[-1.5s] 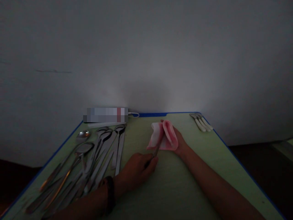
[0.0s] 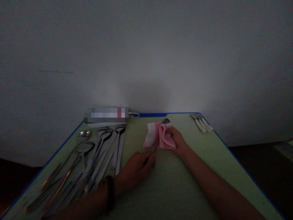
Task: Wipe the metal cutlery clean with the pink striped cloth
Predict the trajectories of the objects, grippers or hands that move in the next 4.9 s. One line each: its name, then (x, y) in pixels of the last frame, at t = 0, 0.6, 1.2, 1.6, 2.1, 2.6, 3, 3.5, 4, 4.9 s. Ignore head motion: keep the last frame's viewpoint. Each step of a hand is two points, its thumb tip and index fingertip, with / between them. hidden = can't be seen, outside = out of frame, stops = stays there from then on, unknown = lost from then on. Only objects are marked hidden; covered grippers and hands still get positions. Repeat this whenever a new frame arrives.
pink and white striped cloth: (160, 136) (159, 130) (158, 132) (159, 133) (161, 133) (159, 131) (159, 133) (157, 131) (160, 128) (160, 131)
right hand: (165, 131)/(164, 128) (169, 123)/(164, 121) (166, 124)/(162, 126) (164, 130)/(164, 127) (166, 124)/(164, 124) (167, 124)/(163, 123) (164, 127)/(163, 126) (167, 125)/(163, 123) (168, 123)/(167, 121) (166, 124)/(162, 124)

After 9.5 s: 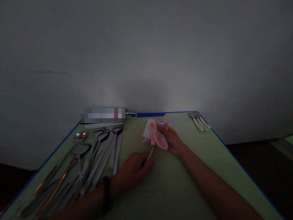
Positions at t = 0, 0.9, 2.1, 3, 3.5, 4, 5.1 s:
pink and white striped cloth: (155, 134) (155, 134) (155, 135) (157, 133) (150, 133) (140, 135) (164, 126)
metal spoon: (153, 147) (153, 148) (155, 144) (156, 144) (153, 141) (138, 118) (158, 114)
left hand: (155, 159)/(150, 169) (155, 159)/(150, 169) (153, 155)/(150, 166) (154, 158)/(149, 169) (150, 155)/(150, 163) (122, 107)/(121, 117) (136, 125)/(147, 110)
right hand: (159, 128)/(156, 127) (158, 128)/(156, 126) (164, 127)/(157, 134) (165, 126)/(159, 127) (161, 123)/(153, 128) (138, 125)/(136, 130) (161, 121)/(164, 126)

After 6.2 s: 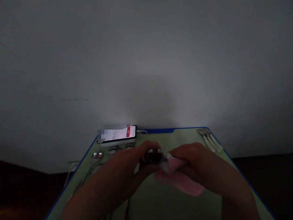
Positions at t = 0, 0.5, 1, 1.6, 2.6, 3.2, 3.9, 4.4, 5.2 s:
pink and white striped cloth: (178, 175) (182, 169) (178, 169) (187, 170) (182, 178) (189, 171) (186, 171) (188, 165) (180, 171)
metal spoon: (172, 159) (176, 153) (171, 150) (169, 153) (173, 155) (166, 154) (161, 154) (160, 152) (164, 157)
left hand: (154, 165)/(157, 152) (156, 164)/(163, 138) (157, 156)/(159, 145) (155, 148)/(152, 161) (167, 161)/(158, 163) (152, 153)/(151, 151) (145, 150)/(141, 164) (147, 146)/(143, 164) (153, 150)/(145, 167)
right hand: (178, 168)/(177, 174) (181, 161)/(183, 166) (174, 160)/(173, 163) (182, 161)/(185, 165) (174, 163)/(176, 166) (181, 159)/(187, 165) (179, 159)/(184, 166) (179, 151)/(187, 158) (171, 160)/(178, 166)

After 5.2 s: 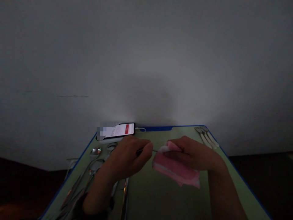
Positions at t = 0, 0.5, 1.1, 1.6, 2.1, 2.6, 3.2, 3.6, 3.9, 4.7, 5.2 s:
pink and white striped cloth: (176, 165) (176, 165) (181, 159) stops
metal spoon: (161, 152) (160, 150) (157, 146) (157, 146) (158, 146) stops
left hand: (151, 145)/(143, 161) (149, 144)/(142, 159) (144, 139)/(141, 156) (146, 139)/(142, 157) (147, 140)/(142, 157) (148, 140)/(143, 157) stops
right hand: (168, 155)/(175, 160) (170, 154)/(172, 159) (174, 147)/(182, 153) stops

